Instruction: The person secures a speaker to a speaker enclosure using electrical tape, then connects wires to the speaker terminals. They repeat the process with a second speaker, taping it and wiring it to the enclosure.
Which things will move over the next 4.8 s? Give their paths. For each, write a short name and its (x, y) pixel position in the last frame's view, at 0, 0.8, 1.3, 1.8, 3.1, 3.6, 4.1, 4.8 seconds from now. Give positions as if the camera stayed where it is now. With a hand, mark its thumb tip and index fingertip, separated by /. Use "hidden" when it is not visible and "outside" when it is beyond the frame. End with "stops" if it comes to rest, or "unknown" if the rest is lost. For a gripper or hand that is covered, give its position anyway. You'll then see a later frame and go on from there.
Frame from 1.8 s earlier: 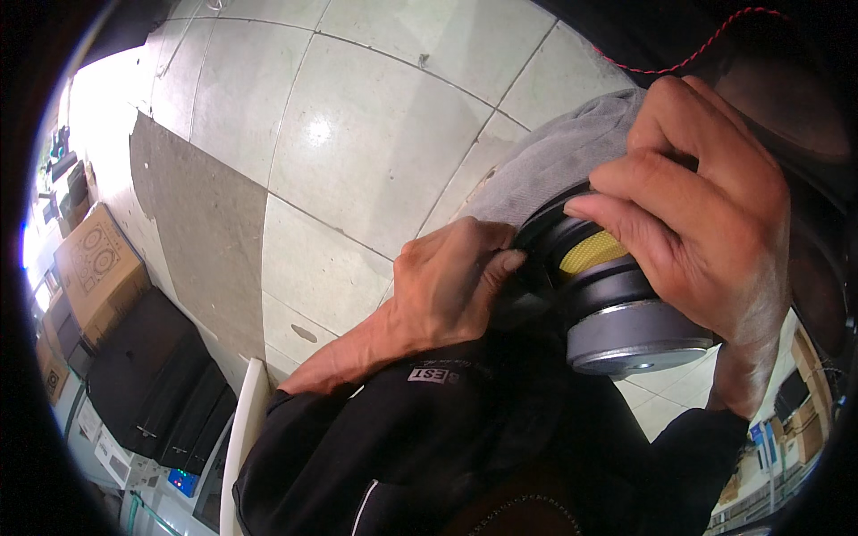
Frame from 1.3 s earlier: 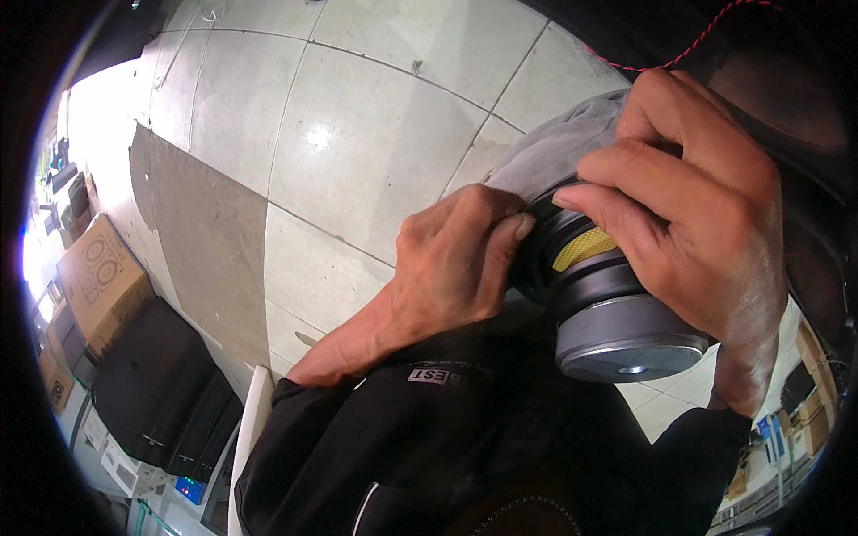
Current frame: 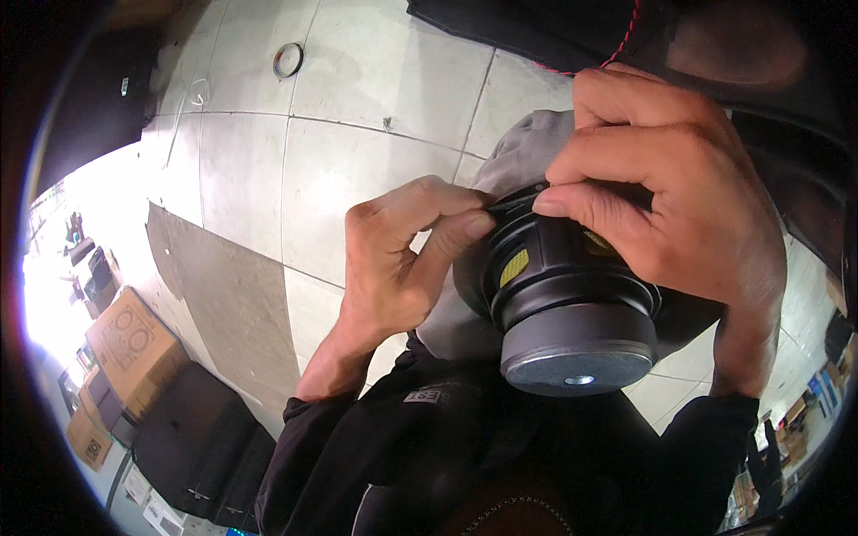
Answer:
speaker driver with silver magnet: (566, 295) (575, 296) (582, 281) (579, 275) (578, 275) (583, 279) (582, 278) (564, 286)
dark green tape backing strip: (512, 204) (518, 186) (544, 172) (523, 156) (586, 184) (585, 188) (556, 160) (558, 164)
left hand: (479, 220)/(476, 212) (505, 188)/(500, 187) (516, 179)/(510, 177) (508, 172)/(500, 170) (520, 161)/(542, 143) (562, 140)/(579, 126) (611, 150)/(618, 142) (574, 154)/(602, 141)
right hand: (575, 183)/(580, 177) (586, 166)/(594, 144) (663, 191)/(616, 138) (639, 158)/(613, 116) (747, 259)/(740, 243) (725, 272)/(714, 252) (700, 252)/(694, 241) (685, 241)/(689, 233)

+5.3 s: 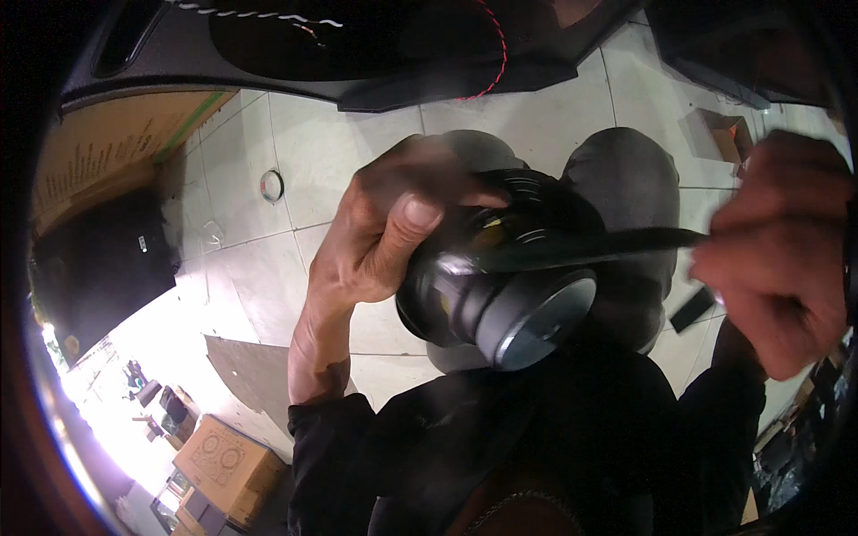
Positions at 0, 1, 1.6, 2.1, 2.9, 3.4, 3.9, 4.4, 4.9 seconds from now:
speaker driver with silver magnet: (499, 275) (584, 345) (556, 86) (636, 96) (652, 65) (697, 167) (627, 165) (634, 163) (622, 131)
dark green tape backing strip: (603, 244) (688, 114) stops
left hand: (455, 218)/(484, 205) (534, 345)/(519, 327) (529, 88)/(525, 63) (661, 6)/outside outside (702, 277)/(700, 42) (631, 278)/(651, 112) (664, 262)/(638, 101) (654, 261)/(559, 72)
right hand: (706, 256)/(681, 257) (726, 184)/(719, 177) (655, 157)/(651, 135) (693, 47)/outside (731, 42)/(667, 52) (690, 105)/(652, 56) outside/(560, 14) (606, 28)/(564, 15) unknown

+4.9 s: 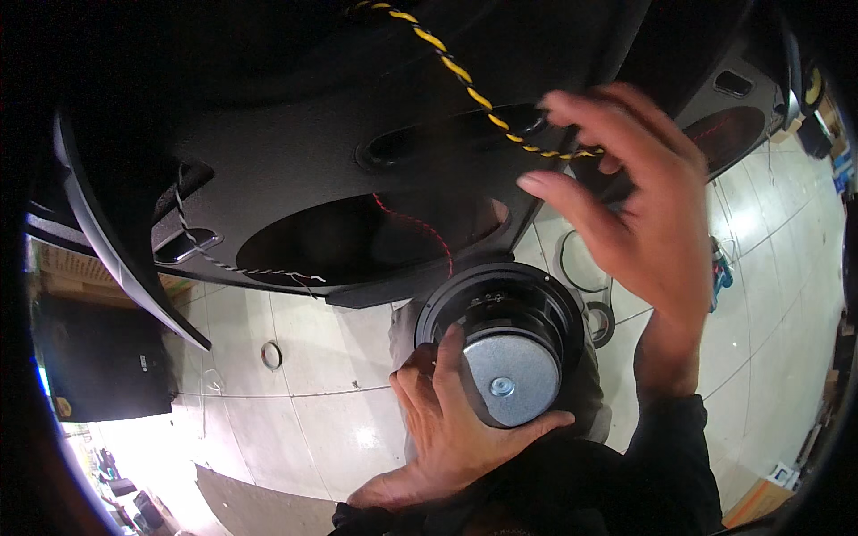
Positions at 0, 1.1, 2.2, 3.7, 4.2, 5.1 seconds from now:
yellow and black twisted wire: (476, 94) (473, 108) (473, 131) (480, 140) (471, 126) (482, 119)
left hand: (548, 418)/(446, 333) (443, 272)/(464, 272) (411, 260)/(414, 263) (396, 284)/(411, 273) (426, 259)/(418, 245) (406, 274)/(415, 249)
right hand: (543, 185)/(547, 138) (448, 205)/(446, 189) (445, 230)/(449, 217) (445, 237)/(454, 221) (440, 236)/(449, 217) (450, 225)/(469, 211)

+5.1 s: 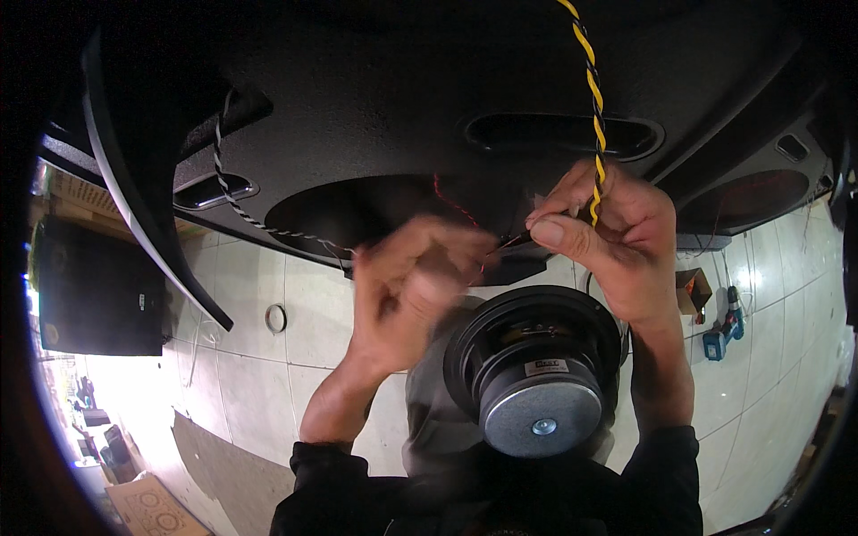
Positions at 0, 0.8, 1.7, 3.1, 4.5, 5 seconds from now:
yellow and black twisted wire: (598, 127) (574, 130) (554, 134) (605, 131) (589, 130) (585, 138)
left hand: (478, 273)/(485, 246) (497, 256)/(483, 240) (503, 288)/(482, 263) (438, 269)/(470, 247) (484, 259)/(477, 239) (482, 258)/(481, 255)
right hand: (540, 230)/(559, 219) (533, 220)/(549, 210) (515, 225)/(502, 201) (514, 251)/(536, 240) (528, 239)/(544, 228) (528, 234)/(540, 228)

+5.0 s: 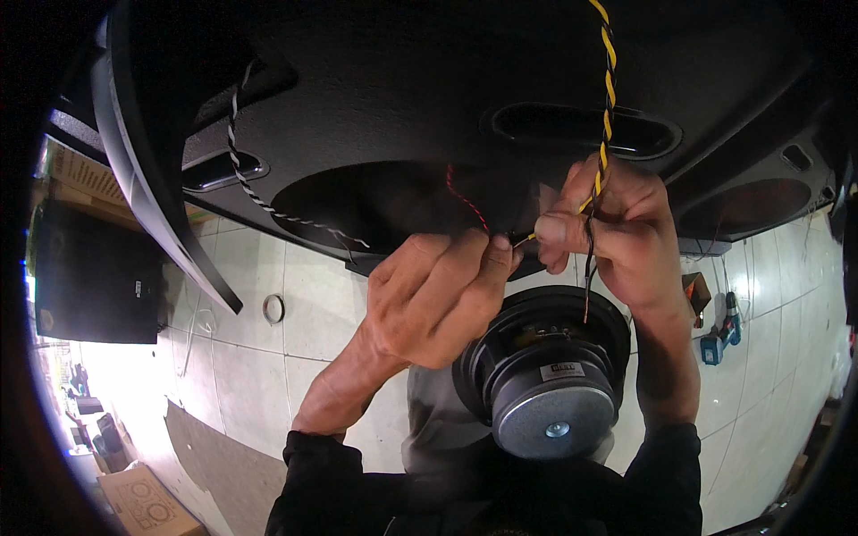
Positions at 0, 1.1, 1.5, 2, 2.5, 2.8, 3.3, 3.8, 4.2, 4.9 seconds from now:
speaker driver with silver magnet: (547, 375) (547, 375) (555, 359) (571, 337) (573, 332) (575, 327) (586, 322) (588, 333) (596, 342) (605, 348)
yellow and black twisted wire: (606, 134) (627, 170) (608, 160) (639, 152) (644, 137) (644, 136) (605, 131) (562, 130) (525, 117) (527, 112)
left hand: (498, 249)/(499, 245) (510, 306)/(497, 291) (513, 288)/(509, 271) (534, 248)/(533, 244) (560, 221)/(557, 216) (563, 216)/(558, 211) (538, 237)/(530, 226) (532, 299)/(522, 299) (532, 314)/(531, 298) (520, 268)/(500, 278)
right hand: (547, 226)/(558, 221) (587, 257)/(589, 230) (587, 243)/(577, 214) (601, 245)/(592, 206) (609, 233)/(600, 190) (611, 227)/(603, 184) (588, 246)/(592, 184) (577, 248)/(579, 198) (565, 247)/(562, 200) (586, 240)/(576, 190)

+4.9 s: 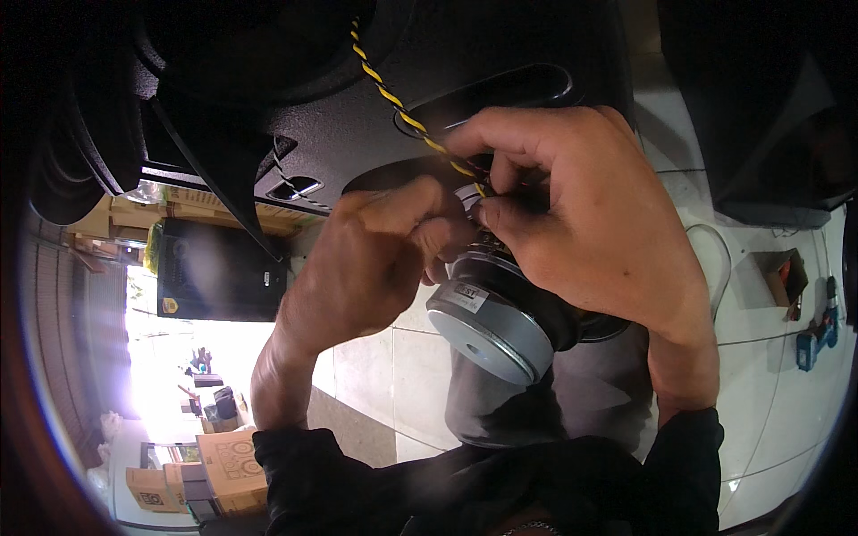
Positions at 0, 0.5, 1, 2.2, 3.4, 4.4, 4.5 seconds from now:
speaker driver with silver magnet: (507, 301) (501, 299) (506, 300) (508, 307) (489, 299) (520, 314) (521, 314)
yellow and black twisted wire: (409, 118) (413, 120) (408, 120) (413, 121) (442, 139) (441, 157) (441, 157)
left hand: (453, 231)/(440, 240) (434, 246)/(439, 251) (437, 263)/(440, 247) (437, 257)/(450, 245) (469, 247)/(450, 220) (552, 377)/(496, 336) (551, 377)/(495, 336)
right hand: (502, 201)/(459, 162) (499, 199)/(464, 152) (513, 198)/(463, 151) (514, 194)/(469, 141) (491, 227)/(481, 188) (491, 238)/(498, 201) (492, 239)/(498, 201)

